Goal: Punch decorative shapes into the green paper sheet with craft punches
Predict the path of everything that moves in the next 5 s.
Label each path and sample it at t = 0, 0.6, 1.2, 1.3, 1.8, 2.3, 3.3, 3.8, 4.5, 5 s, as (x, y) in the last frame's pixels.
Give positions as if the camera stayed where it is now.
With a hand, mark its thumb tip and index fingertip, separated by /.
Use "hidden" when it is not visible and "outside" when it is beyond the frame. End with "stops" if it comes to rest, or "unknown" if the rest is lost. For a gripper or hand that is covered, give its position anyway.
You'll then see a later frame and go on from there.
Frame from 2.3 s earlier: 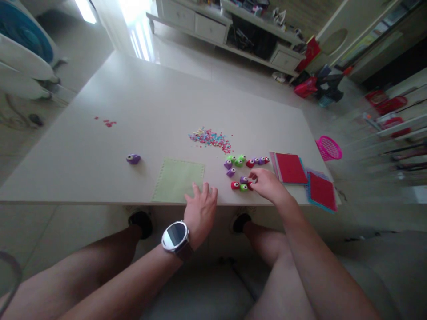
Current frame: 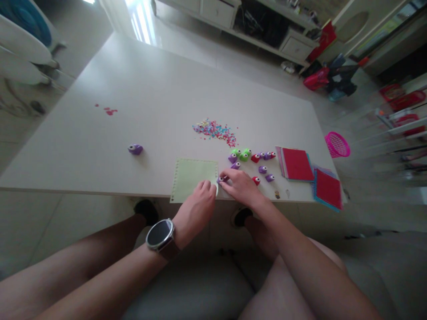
small purple craft punch: (221, 180) (219, 181) (218, 183) (218, 183) (219, 183) (218, 182) (231, 180) stops
left hand: (209, 200)/(210, 204) (204, 194)/(210, 189) (203, 194)/(211, 189) (203, 193)/(211, 188) (200, 193)/(220, 179) (198, 193)/(217, 178) (199, 193)/(205, 187) (199, 194)/(205, 189) (198, 195)/(205, 190) (198, 200)/(208, 188)
right hand: (221, 182)/(220, 182) (221, 181)/(220, 183) (218, 181)/(218, 181) (217, 181)/(218, 181) (219, 181)/(219, 181) (219, 182)/(219, 181) (233, 183)/(223, 178) (233, 176)/(223, 166) (229, 159)/(223, 146) (251, 164)/(243, 162)

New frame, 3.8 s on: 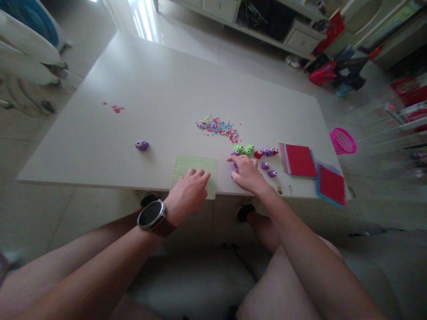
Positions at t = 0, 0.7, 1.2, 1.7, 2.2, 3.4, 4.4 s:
small green craft punch: (251, 177) (251, 177) (251, 177) (251, 177) (253, 170) (223, 174) (221, 177)
left hand: (203, 188)/(208, 184) (202, 189)/(208, 185) (201, 194)/(211, 183) (201, 190)/(210, 183) (202, 188)/(206, 192) (203, 187)/(207, 191) (204, 190)/(209, 188)
right hand: (235, 171)/(226, 162) (232, 155)/(226, 142) (254, 160)/(246, 158) (255, 178)/(249, 175) (256, 173)/(255, 170) (226, 176)/(226, 173) (225, 180)/(221, 175)

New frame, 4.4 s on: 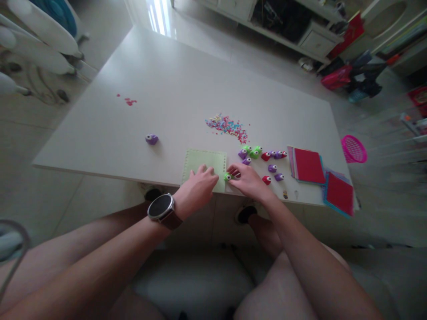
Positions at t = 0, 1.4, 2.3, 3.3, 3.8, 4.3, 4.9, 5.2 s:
small green craft punch: (228, 177) (225, 177) (225, 177) (228, 174) (234, 171) stops
left hand: (209, 188)/(214, 187) (206, 188)/(225, 173) (206, 188)/(227, 175) (208, 184)/(217, 182) (209, 184)/(215, 182) stops
right hand: (231, 180)/(227, 175) (224, 175)/(224, 174) (225, 175)/(226, 175) (230, 179)/(228, 172) (238, 173)/(232, 168) (236, 175)/(226, 167) (242, 169)/(240, 164) (240, 170)/(237, 168)

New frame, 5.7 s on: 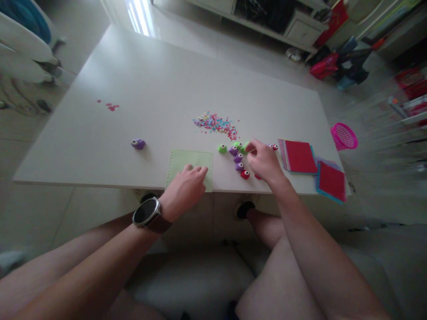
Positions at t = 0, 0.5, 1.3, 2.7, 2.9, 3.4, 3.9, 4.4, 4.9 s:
small purple craft punch: (238, 158) (238, 158) (238, 159) (246, 155) (227, 170) (219, 173) (219, 172) (218, 174) (215, 175)
right hand: (250, 156)/(244, 152) (257, 161)/(250, 160) (238, 162)/(234, 157) (244, 160)/(244, 158) (228, 171)/(231, 170) (218, 176)/(220, 175) (218, 177)/(220, 175) (218, 177)/(217, 175) (214, 173)/(214, 174)

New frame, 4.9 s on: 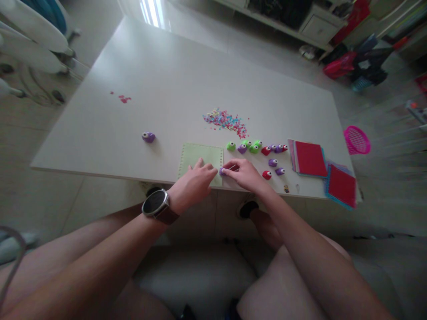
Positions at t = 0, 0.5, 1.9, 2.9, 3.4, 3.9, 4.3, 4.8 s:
light green paper sheet: (201, 164) (201, 164) (194, 164) (185, 169) (185, 169) (193, 166) (198, 164) (198, 165)
small green craft punch: (232, 146) (232, 146) (232, 146) (226, 150) (226, 142) (233, 155) (235, 152) (235, 152)
small purple craft punch: (223, 172) (222, 172) (233, 165) hidden hidden (238, 159) stops
left hand: (208, 185)/(215, 179) (205, 184)/(224, 169) (202, 177)/(208, 173) (199, 181)/(203, 178) (199, 181)/(204, 176) (205, 185)/(209, 177) (208, 183)/(212, 175) (202, 181)/(211, 177)
right hand: (221, 171)/(221, 171) (220, 170)/(220, 170) (233, 169)/(224, 164) (229, 158)/(223, 150) (226, 151)/(222, 139) (236, 158)/(232, 152) (261, 158)/(255, 155) (255, 176)/(252, 174)

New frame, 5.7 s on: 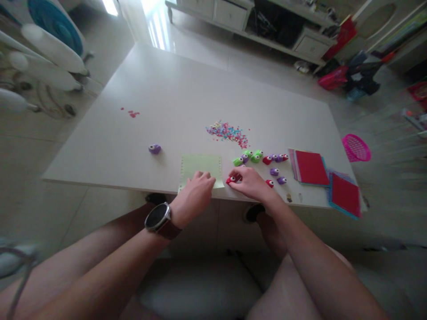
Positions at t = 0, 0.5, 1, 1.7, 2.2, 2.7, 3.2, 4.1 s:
left hand: (208, 189)/(211, 193) (208, 188)/(212, 190) (209, 189)/(213, 191) (208, 192)/(215, 191) (208, 191)/(215, 193) (207, 192)/(216, 191) (205, 194)/(225, 180) (206, 189)/(215, 178)
right hand: (232, 182)/(229, 180) (229, 183)/(227, 182) (228, 183)/(226, 182) (227, 183)/(225, 184) (225, 183)/(224, 184) (222, 181)/(222, 182) (222, 182)/(222, 180) (229, 180)/(227, 177)

